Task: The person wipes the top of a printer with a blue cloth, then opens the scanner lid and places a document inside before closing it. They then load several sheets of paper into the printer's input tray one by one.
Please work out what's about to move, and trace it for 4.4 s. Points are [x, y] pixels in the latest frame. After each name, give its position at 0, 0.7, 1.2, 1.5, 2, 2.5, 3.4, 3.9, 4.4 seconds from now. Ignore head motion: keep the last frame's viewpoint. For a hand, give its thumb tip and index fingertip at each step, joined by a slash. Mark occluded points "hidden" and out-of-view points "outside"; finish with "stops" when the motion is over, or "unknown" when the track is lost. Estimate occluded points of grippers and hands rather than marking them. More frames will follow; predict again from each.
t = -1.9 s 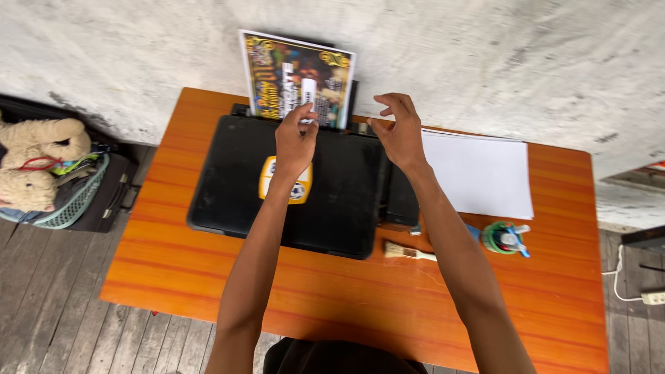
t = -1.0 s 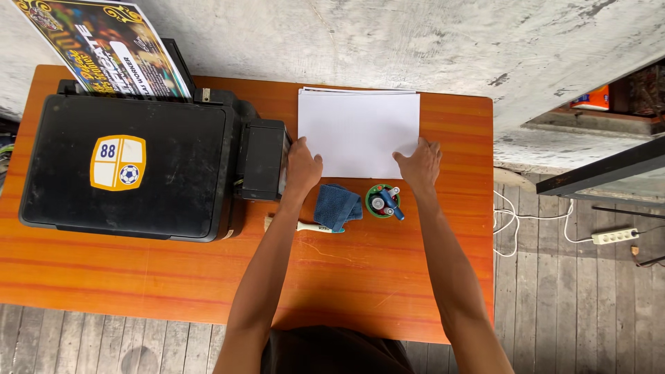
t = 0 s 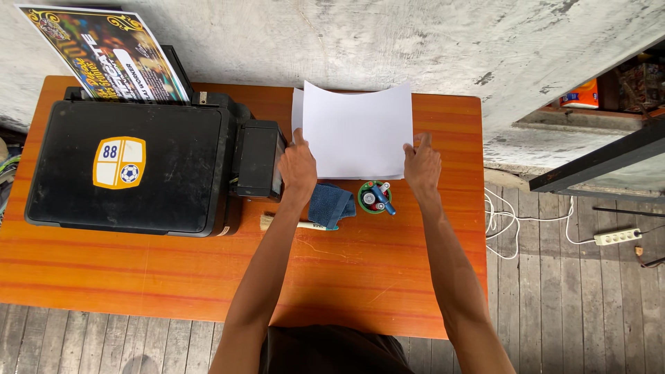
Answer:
white sheet with printed text: [359, 133] [358, 130] [313, 124] [299, 140] [243, 116] [166, 160] [82, 42] [72, 18] [97, 37]
left hand: [306, 144]/[298, 135] [308, 136]/[308, 132] [261, 140]/[260, 139] [230, 160]/[233, 164] [150, 152]/[132, 137] [96, 167]/[70, 136] outside [3, 21]/[28, 25] [35, 41]/[53, 49]
right hand: [406, 145]/[415, 142] [410, 134]/[410, 131] [413, 110]/[388, 111] [332, 131]/[338, 116] [252, 140]/[275, 117] [223, 160]/[245, 136] [98, 27]/[113, 19] [88, 11]/[105, 12] [129, 51]/[136, 50]

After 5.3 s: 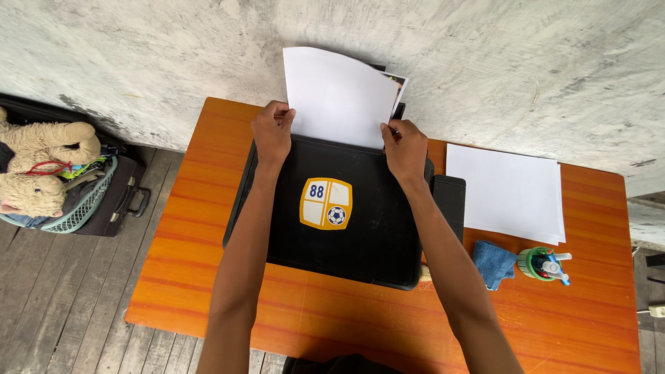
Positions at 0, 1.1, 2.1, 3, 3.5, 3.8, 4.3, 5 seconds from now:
white sheet with printed text: [341, 101] [320, 93] [320, 93] [320, 93] [320, 93] [320, 93] [320, 93] [321, 82]
white paper sheet: [503, 193] [503, 193] [465, 182] [474, 180] [477, 178] [486, 168] [436, 155] [372, 185]
left hand: [293, 110]/[291, 110] [464, 166]/[464, 161] [472, 218]/[459, 199] [482, 211]/[479, 211] [488, 206]/[487, 197] [528, 179]/[531, 177] [453, 154]/[449, 145] [292, 107]/[272, 87]
right hand: [383, 128]/[386, 127] [540, 181]/[539, 175] [579, 216]/[587, 207] [570, 214]/[575, 209] [579, 210]/[588, 202] [583, 199]/[638, 162] [531, 169]/[522, 161] [383, 157]/[391, 112]

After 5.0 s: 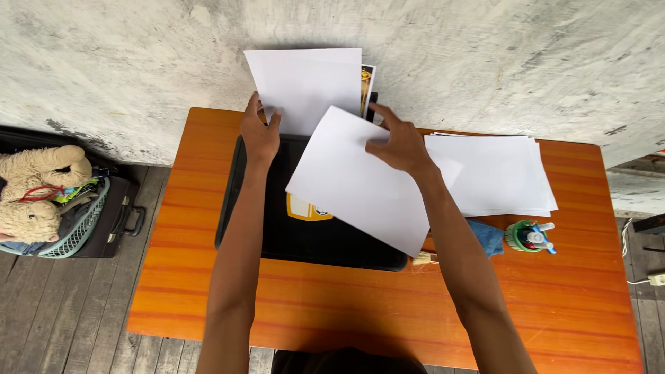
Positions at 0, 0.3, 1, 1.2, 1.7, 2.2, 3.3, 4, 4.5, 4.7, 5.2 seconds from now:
white sheet with printed text: [304, 85] [303, 82] [297, 74] [298, 80] [284, 93] hidden hidden hidden hidden hidden hidden
white paper sheet: [364, 182] [347, 157] [345, 138] [350, 145] [361, 103] [319, 94] stops
left hand: [279, 111]/[259, 93] [274, 105]/[271, 104] [272, 96]/[269, 96] [274, 101]/[271, 101] [267, 91]/[260, 89] [269, 78]/[271, 79] [275, 116]/[273, 120] [289, 103]/[262, 82] [295, 122]/[283, 100] [362, 136]/[364, 130] [477, 186]/[469, 174]
right hand: [369, 150]/[373, 107] [357, 124]/[370, 100] [371, 93]/[376, 86] [372, 99]/[375, 98] [416, 84]/[411, 86] [374, 72]/[375, 80] [360, 110]/[361, 109] [350, 123]/[379, 82] [375, 133]/[398, 99] [424, 150]/[425, 134] [538, 179]/[540, 167]

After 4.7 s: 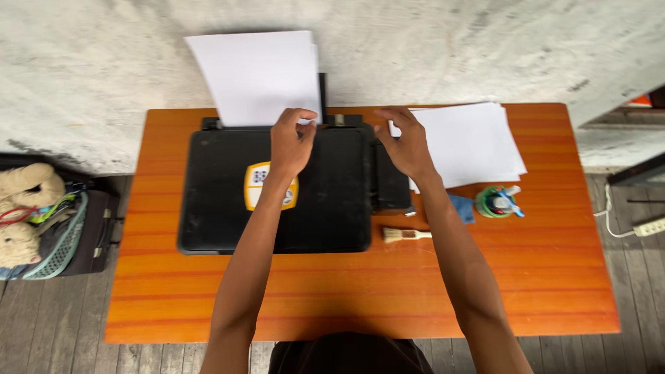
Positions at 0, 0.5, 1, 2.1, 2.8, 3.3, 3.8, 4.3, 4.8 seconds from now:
white paper sheet: [465, 145] [465, 145] [465, 145] [470, 141] [452, 154] [344, 154] [288, 141] [363, 72] [378, 64]
white paper sheet: hidden hidden hidden hidden hidden [290, 112] [247, 55] [228, 49] [257, 79]
left hand: [314, 122]/[315, 116] [442, 159]/[434, 148] [440, 173]/[414, 152] [425, 163]/[420, 158] [443, 160]/[432, 142] [270, 147]/[268, 139] [225, 138]/[232, 132] [171, 26]/[165, 56] [216, 82]/[222, 84]
right hand: [379, 129]/[378, 111] [503, 144]/[504, 132] [505, 154]/[516, 139] [521, 149]/[523, 143] [463, 129]/[463, 91] [351, 104]/[357, 103] [314, 86]/[322, 104] [419, 43]/[409, 66] [437, 43]/[427, 62]

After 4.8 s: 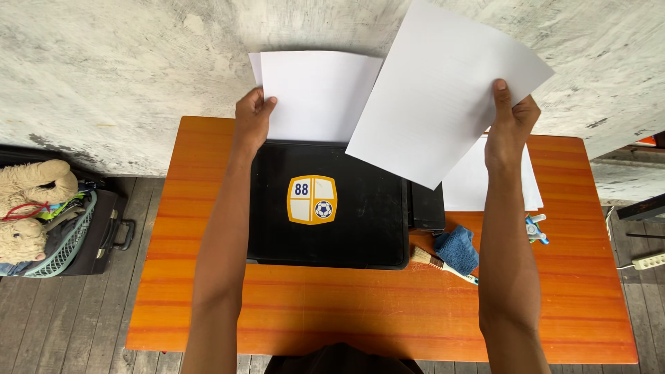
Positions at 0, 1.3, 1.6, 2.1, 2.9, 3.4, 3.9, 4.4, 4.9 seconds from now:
white paper sheet: [442, 93] [316, 61] [315, 94] [312, 96] stops
white paper sheet: [315, 97] [307, 134] hidden hidden hidden hidden hidden hidden hidden
left hand: [274, 96]/[278, 99] [267, 53]/[265, 61] [269, 80]/[264, 91] [269, 94]/[267, 94] [280, 101]/[253, 83] [277, 111]/[246, 88] [432, 140]/[432, 134] [472, 206]/[476, 184] [445, 199]/[456, 187]
right hand: [501, 80]/[487, 95] [364, 38]/[359, 58] [352, 68]/[344, 76] [346, 87]/[342, 95] [342, 106]/[368, 75] [353, 116]/[384, 76] [462, 143]/[456, 135] [508, 183]/[502, 172] [503, 208]/[494, 184]

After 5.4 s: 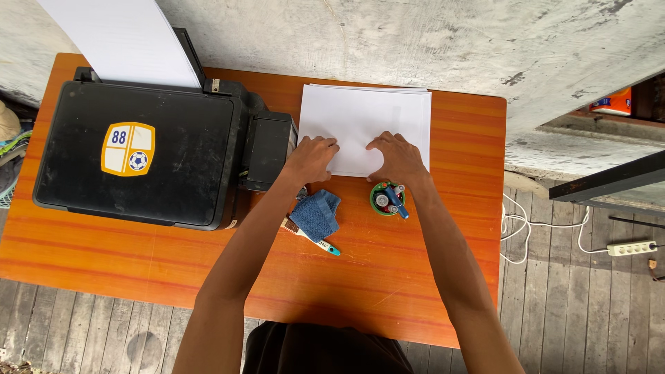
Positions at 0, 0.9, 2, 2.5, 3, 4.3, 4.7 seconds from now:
white paper sheet: [366, 129] [366, 132] [364, 127] [269, 71] [151, 76] [157, 35] [148, 38]
left hand: [323, 173]/[331, 151] [332, 158]/[334, 154] [335, 139]/[341, 134] [254, 112]/[234, 81] [77, 75]/[93, 73] [82, 41]/[84, 40] [75, 41]/[70, 39]
right hand: [373, 183]/[370, 151] [365, 188]/[366, 153] [362, 150]/[359, 133] [257, 155]/[249, 128] [175, 85]/[188, 72] [183, 66]/[189, 68] [179, 67]/[186, 58]

